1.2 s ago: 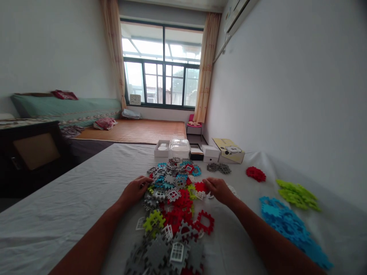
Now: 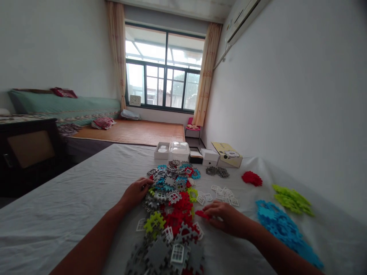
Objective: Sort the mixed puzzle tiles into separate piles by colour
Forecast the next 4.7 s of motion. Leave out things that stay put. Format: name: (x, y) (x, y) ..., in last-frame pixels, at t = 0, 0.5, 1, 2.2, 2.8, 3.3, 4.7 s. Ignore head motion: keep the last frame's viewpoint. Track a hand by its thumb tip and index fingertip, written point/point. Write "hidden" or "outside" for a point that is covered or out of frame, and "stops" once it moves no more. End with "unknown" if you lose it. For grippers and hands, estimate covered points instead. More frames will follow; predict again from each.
red square frame tile: (202, 215) (249, 175) hidden hidden hidden hidden hidden
lime green frame tile: (193, 195) (193, 195) (193, 195) (193, 195) (193, 195) (206, 187) hidden
heap of mixed puzzle tiles: (173, 214) (173, 214) (173, 214) (173, 214) (173, 214) (173, 214) (170, 202)
left hand: (149, 186)/(154, 185) (150, 186)/(154, 185) (149, 186)/(154, 184) (150, 184)/(153, 184) (150, 184)/(153, 184) (149, 184)/(152, 184) (155, 264)/(168, 216)
right hand: (211, 219)/(201, 217) (249, 170)/(251, 170) (201, 203)/(198, 192) (211, 196)/(208, 190) (209, 192)/(205, 186) (216, 191)/(211, 191) (186, 241)/(176, 208)

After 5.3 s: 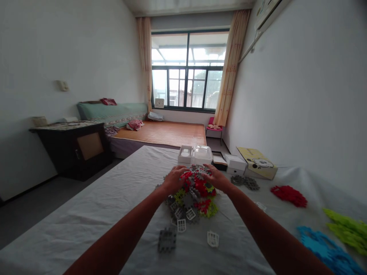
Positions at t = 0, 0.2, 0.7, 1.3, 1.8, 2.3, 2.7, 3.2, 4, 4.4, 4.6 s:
red puzzle tile: hidden (200, 189) (201, 187) (231, 174) hidden hidden hidden hidden hidden hidden hidden
red puzzle tile: hidden hidden hidden hidden hidden (200, 193) (203, 191) (284, 186) hidden hidden hidden
red puzzle tile: hidden (201, 203) (201, 203) (201, 203) (201, 203) (201, 203) (201, 203) (201, 203) (199, 205) (256, 176) (284, 190)
left hand: (185, 177)/(191, 171) (173, 172)/(176, 167) (169, 176)/(171, 176) stops
right hand: (203, 175)/(203, 165) (212, 194)/(209, 189) (207, 194)/(207, 192) (233, 175)/(232, 172) (262, 180)/(260, 177) (208, 190)/(205, 184) (208, 192)/(206, 192) (282, 182)/(286, 181) (204, 207)/(201, 206) (261, 177)/(258, 178) (289, 186)/(285, 186)

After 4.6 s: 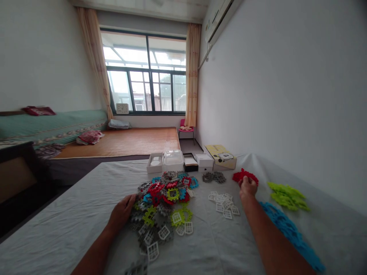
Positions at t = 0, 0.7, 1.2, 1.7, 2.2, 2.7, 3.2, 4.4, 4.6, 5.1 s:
red puzzle tile: hidden (169, 202) (173, 202) (240, 177) hidden hidden hidden hidden hidden hidden
lime green gear ring tile: (173, 194) (173, 194) (173, 194) (173, 194) (173, 194) (170, 199) (191, 196) hidden hidden hidden
lime green puzzle tile: hidden hidden hidden (186, 211) (186, 211) (186, 211) (186, 211) (185, 214) (187, 213) (196, 217)
right hand: (245, 173)/(243, 174) (175, 209)/(169, 203) (179, 204)/(175, 201) (242, 174)/(243, 172) (228, 181)/(226, 175) (182, 210)/(173, 212) (197, 195)/(194, 193) (190, 222)/(184, 211) (192, 224)/(188, 208) (199, 221)/(195, 214)

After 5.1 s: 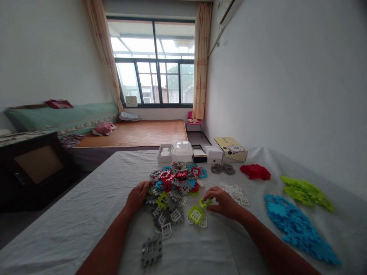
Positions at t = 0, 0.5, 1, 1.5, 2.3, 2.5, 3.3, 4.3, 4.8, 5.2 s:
lime green puzzle tile: (205, 203) (204, 200) (296, 185) hidden hidden hidden hidden hidden hidden hidden
lime green solid square tile: (196, 215) (196, 215) (196, 215) (197, 217) (201, 207) (203, 204) hidden hidden hidden hidden
white window piece: (203, 222) (203, 222) (203, 222) (203, 222) (203, 222) (203, 222) (203, 222) (227, 188) hidden hidden
white window piece: (196, 215) (196, 215) (196, 215) (197, 216) (195, 197) (195, 197) (195, 197) (195, 197) (194, 197) (199, 190)
right hand: (208, 208)/(204, 201) (209, 211)/(205, 198) (297, 184)/(304, 178) (199, 224)/(193, 212) (205, 206)/(201, 191) (207, 202)/(205, 199) unknown

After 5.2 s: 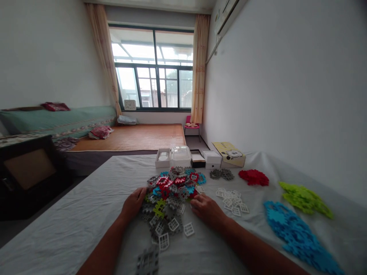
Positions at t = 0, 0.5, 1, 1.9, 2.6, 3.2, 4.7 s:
white window piece: (200, 189) (200, 189) (200, 192) (199, 198) (204, 206) (210, 192) hidden
right hand: (194, 209)/(191, 207) (215, 189)/(211, 187) (200, 198)/(197, 194) (203, 203)/(198, 199) (215, 189)/(212, 187) (210, 193)/(206, 192) (189, 244)/(182, 227)

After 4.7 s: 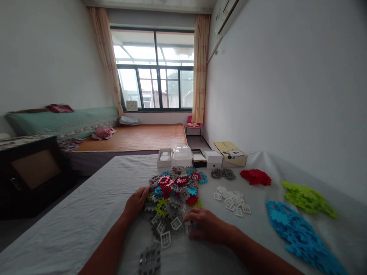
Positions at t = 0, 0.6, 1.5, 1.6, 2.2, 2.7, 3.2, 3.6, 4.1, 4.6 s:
white window piece: (190, 226) (203, 196) hidden hidden hidden hidden hidden hidden hidden hidden
red gear tile: (193, 200) (193, 200) (189, 198) (189, 199) (209, 187) (247, 175) hidden hidden hidden hidden
lime green gear tile: (198, 206) (198, 206) (198, 206) (198, 206) (198, 206) (198, 206) (198, 208) (195, 209) (226, 188) hidden
right hand: (190, 242)/(183, 225) (204, 200)/(200, 201) (194, 209)/(190, 202) (194, 208)/(192, 204) (217, 186)/(214, 184) (247, 170)/(244, 169) (199, 216)/(194, 195) (201, 220)/(187, 204) (226, 186)/(224, 189) (283, 181)/(282, 175)

